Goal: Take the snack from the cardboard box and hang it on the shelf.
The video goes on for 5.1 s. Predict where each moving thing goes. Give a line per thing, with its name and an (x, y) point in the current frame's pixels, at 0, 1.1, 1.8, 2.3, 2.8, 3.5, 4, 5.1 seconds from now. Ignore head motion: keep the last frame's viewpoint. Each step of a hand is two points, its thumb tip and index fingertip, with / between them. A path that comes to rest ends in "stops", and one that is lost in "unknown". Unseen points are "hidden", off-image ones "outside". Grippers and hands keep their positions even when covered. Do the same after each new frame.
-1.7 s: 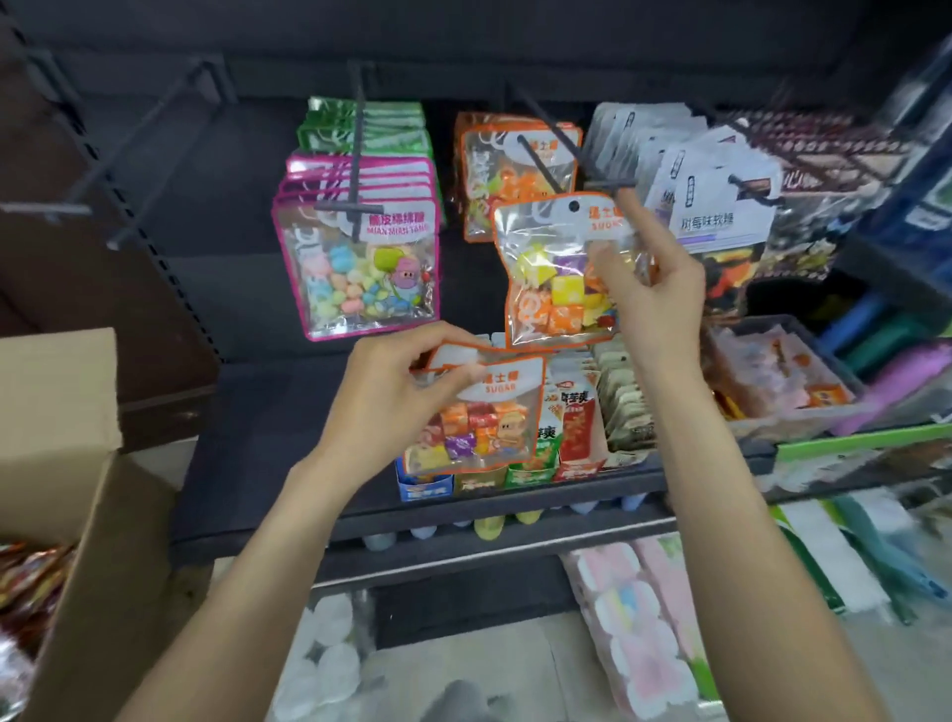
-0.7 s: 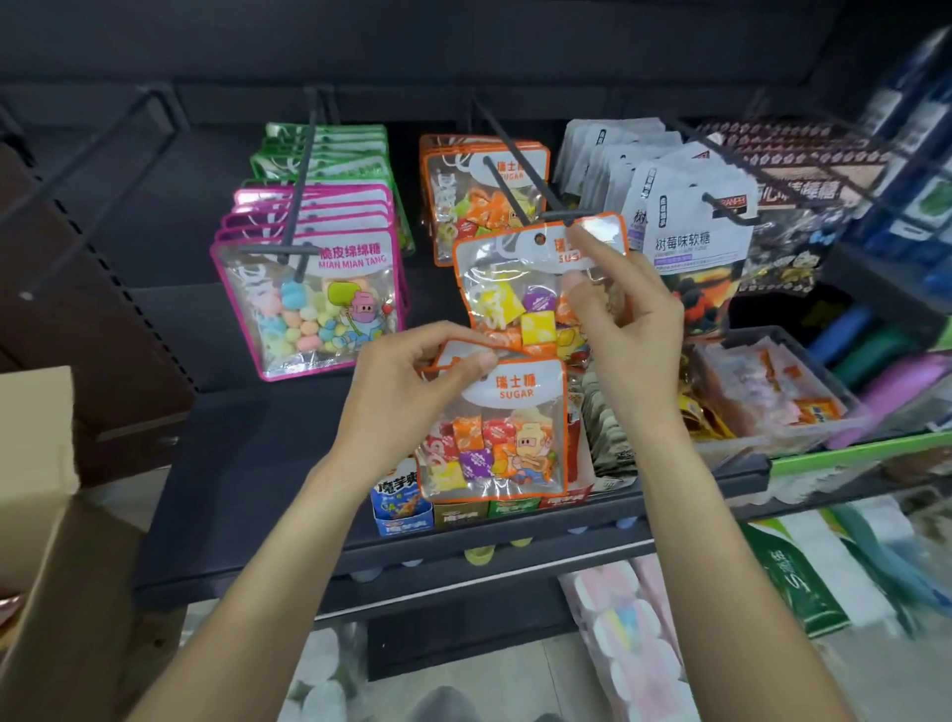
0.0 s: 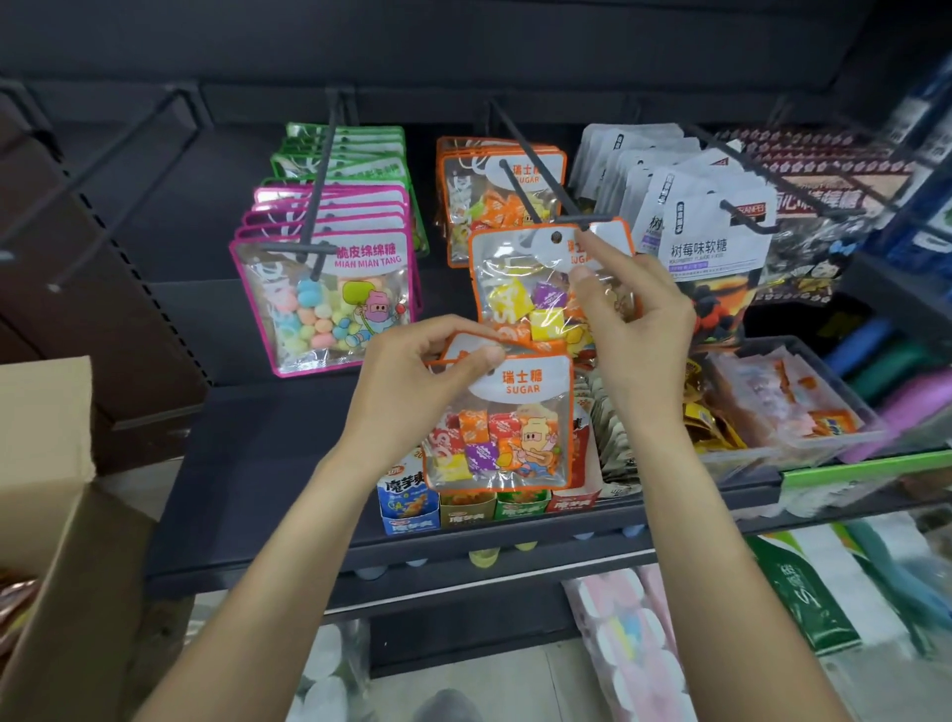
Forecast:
orange-edged candy packet: (550, 287) (525, 205) (525, 205) (525, 205) (525, 205) hidden hidden hidden
orange-edged candy packet: (498, 420) (503, 405) (587, 434) (578, 366) (573, 341) (535, 271) (591, 344) (562, 304)
orange-edged candy packet: hidden hidden (552, 346) (565, 286) (543, 268) (497, 214) (548, 210) (548, 210)
left hand: (502, 345)/(510, 335) (485, 344)/(479, 338) (515, 401)/(517, 379) (543, 262)/(535, 277) (521, 234)/(526, 254) (508, 226)/(459, 160) (580, 381)/(532, 280) (584, 323)/(513, 241)
right hand: (580, 264)/(588, 226) (526, 363)/(561, 308) (604, 413)/(612, 383) (607, 330)/(677, 255) (590, 299)/(616, 238) (536, 237)/(561, 180) (632, 310)/(679, 260) (607, 264)/(602, 216)

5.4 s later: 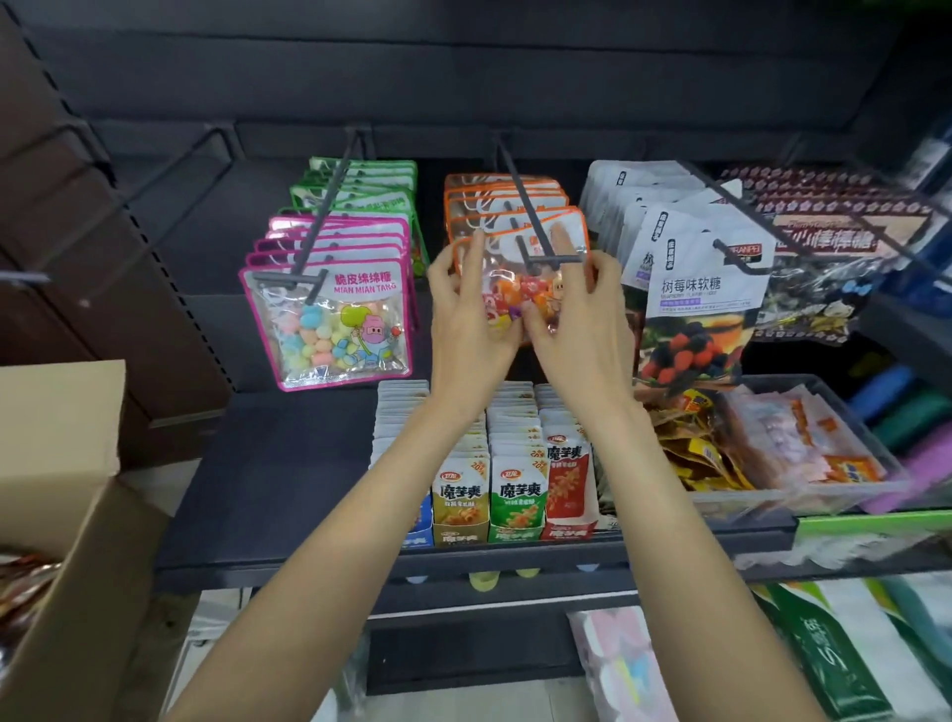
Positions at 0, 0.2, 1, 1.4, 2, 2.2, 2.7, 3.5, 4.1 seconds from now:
orange-edged candy packet: (524, 275) (515, 250) hidden hidden hidden hidden hidden hidden hidden
orange-edged candy packet: hidden hidden hidden hidden hidden hidden hidden outside (27, 666)
left hand: (516, 311)/(473, 233) (507, 297)/(468, 211) outside outside outside outside/(15, 583) outside/(39, 557) outside outside
right hand: (528, 301)/(560, 239) (536, 291)/(553, 224) (85, 596)/(69, 598) outside (29, 623)/(99, 559) (52, 594)/(119, 562) (77, 575)/(108, 570) outside (86, 701)/(84, 706)

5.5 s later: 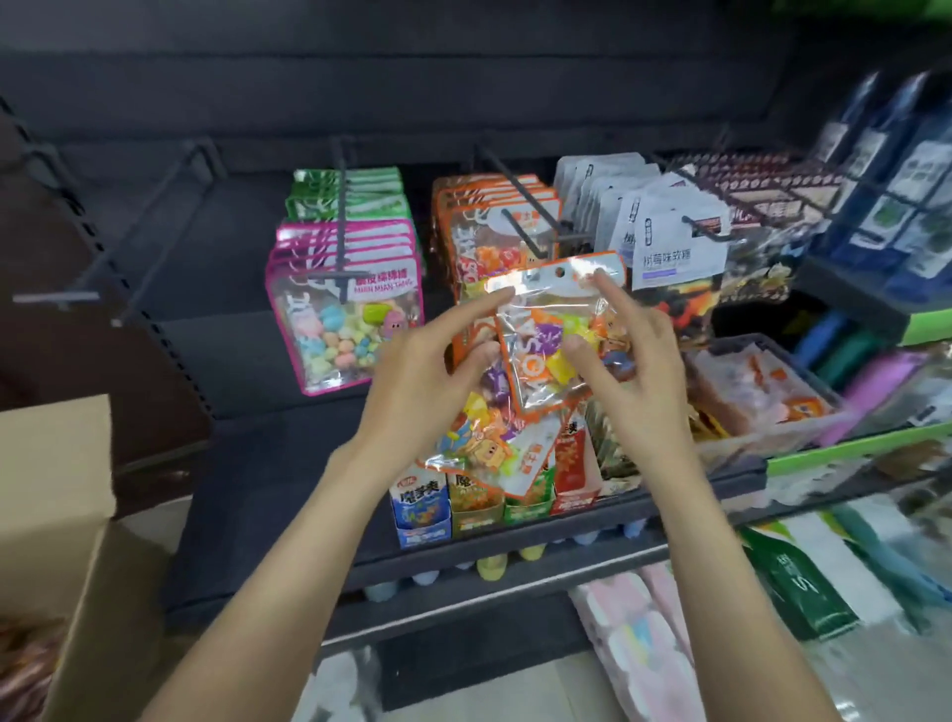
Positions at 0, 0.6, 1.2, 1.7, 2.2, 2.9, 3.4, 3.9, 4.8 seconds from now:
orange-edged candy packet: (558, 332) (547, 310) (513, 256) (513, 256) (513, 256) hidden hidden hidden hidden
orange-edged candy packet: (491, 439) (517, 408) (503, 440) (531, 407) (560, 312) (516, 263) (523, 268) stops
orange-edged candy packet: hidden (466, 323) (475, 363) (459, 357) (506, 440) (479, 437) (526, 406) (531, 342) (549, 311)
left hand: (497, 343)/(513, 285) (478, 325)/(485, 265) (468, 372)/(450, 366) (474, 351)/(466, 380) (511, 353)/(487, 356) (477, 356)/(467, 370) (460, 347)/(490, 346) (510, 295)/(492, 308) (551, 315)/(509, 240)
right hand: (569, 336)/(600, 269) (543, 298)/(563, 241) (507, 372)/(521, 341) (550, 427)/(546, 419) (574, 256)/(598, 238) (534, 222)/(556, 195) (553, 409)/(555, 368) (623, 327)/(565, 336) (600, 290)/(590, 248)

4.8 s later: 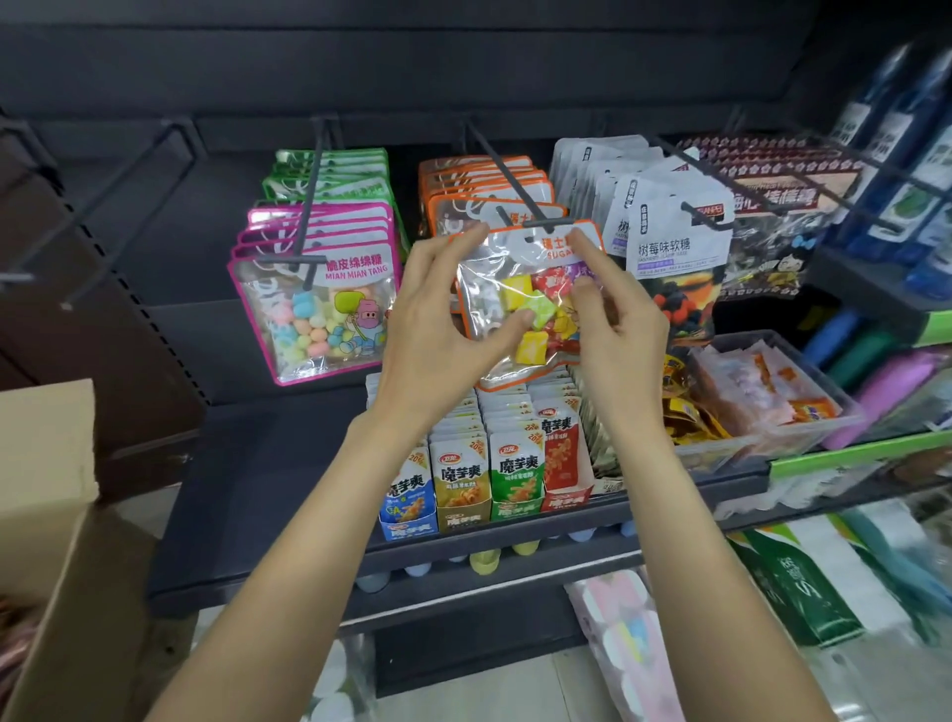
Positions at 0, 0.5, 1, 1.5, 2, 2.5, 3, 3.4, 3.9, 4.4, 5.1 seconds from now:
orange-edged candy packet: (528, 302) (500, 253) (486, 247) stops
left hand: (528, 306)/(486, 225) (471, 256)/(458, 180) (470, 309)/(463, 246) outside outside outside outside outside outside outside outside
right hand: (585, 280)/(576, 235) (504, 276)/(542, 225) (519, 331)/(527, 290) (5, 654)/(14, 645) outside outside/(63, 599) (2, 641)/(80, 589) outside outside outside (258, 710)/(265, 679)

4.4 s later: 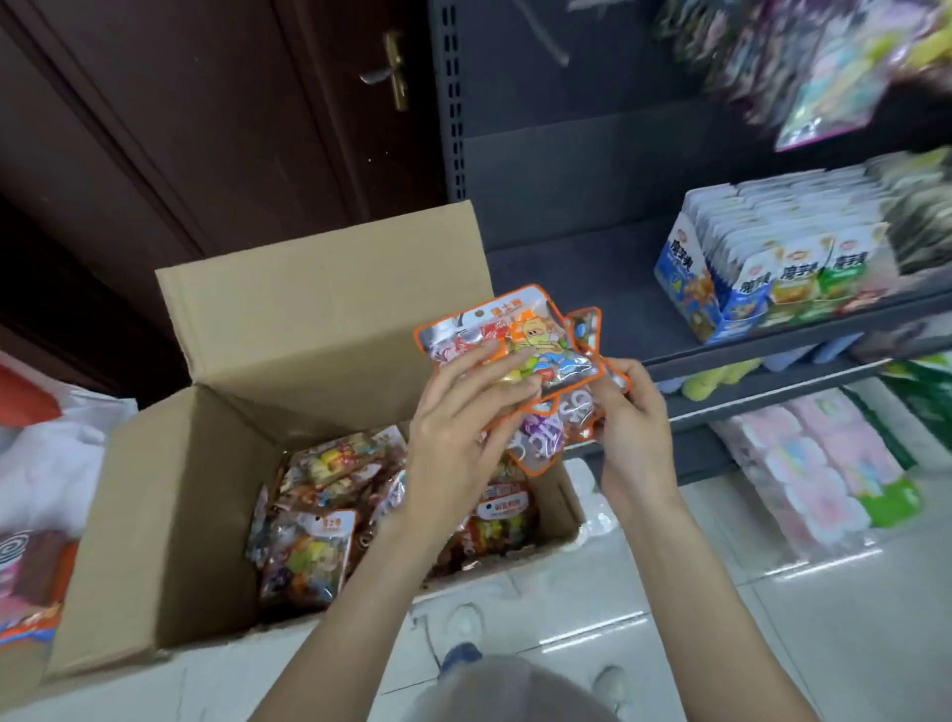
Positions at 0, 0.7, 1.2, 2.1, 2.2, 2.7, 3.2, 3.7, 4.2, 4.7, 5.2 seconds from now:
orange-edged candy packet: (553, 423) outside outside outside outside outside outside outside outside outside outside
left hand: (530, 395)/(535, 377) (902, 407)/outside outside outside outside outside outside outside outside outside outside
right hand: (587, 371)/(585, 369) outside outside outside outside outside outside outside outside outside outside

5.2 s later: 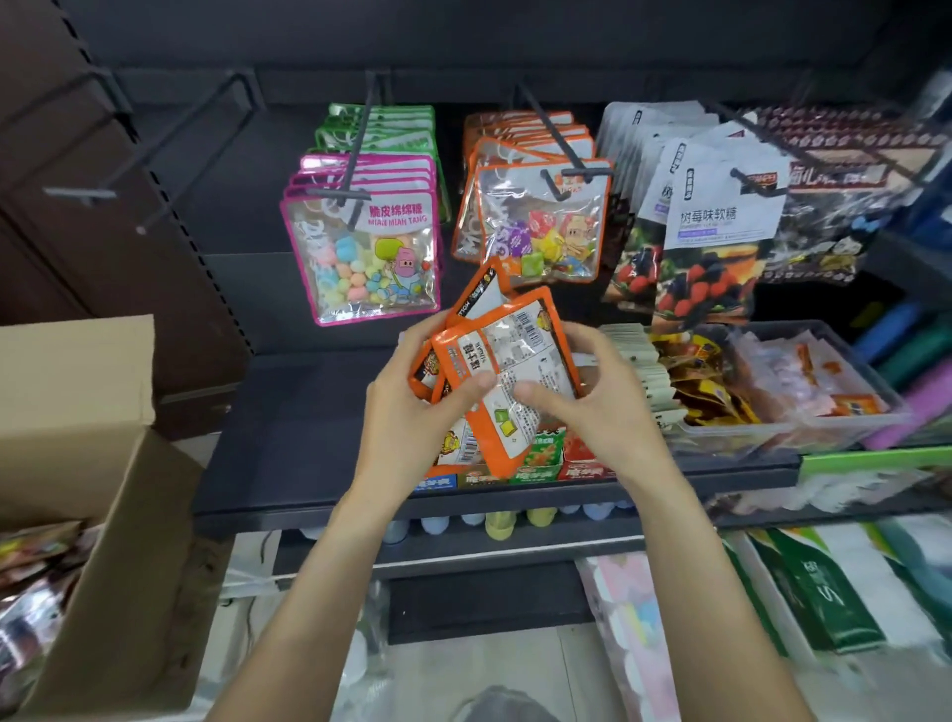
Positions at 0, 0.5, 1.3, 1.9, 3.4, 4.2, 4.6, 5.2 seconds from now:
orange-edged candy packet: (509, 378) (540, 385) (577, 254) (544, 223) (541, 226) (541, 226) hidden hidden
orange-edged candy packet: hidden (476, 392) (517, 374) (468, 374) (612, 330) (560, 256) (553, 246) (551, 229)
orange-edged candy packet: (473, 305) (502, 297) (473, 291) (465, 301) (500, 290) (490, 321) (488, 317) (428, 345)
left hand: (492, 372)/(461, 311) (482, 355)/(480, 336) (505, 317)/(514, 268) (457, 342)/(462, 296) (517, 355)/(497, 266) (514, 305)/(500, 240) (501, 305)/(499, 230) (430, 321)/(411, 251)
right hand: (508, 382)/(547, 317) (547, 383)/(556, 374) (621, 271)/(568, 255) (587, 289)/(547, 217) (631, 283)/(645, 271) (613, 212)/(593, 185) (539, 257)/(569, 190) (535, 251)/(575, 183)

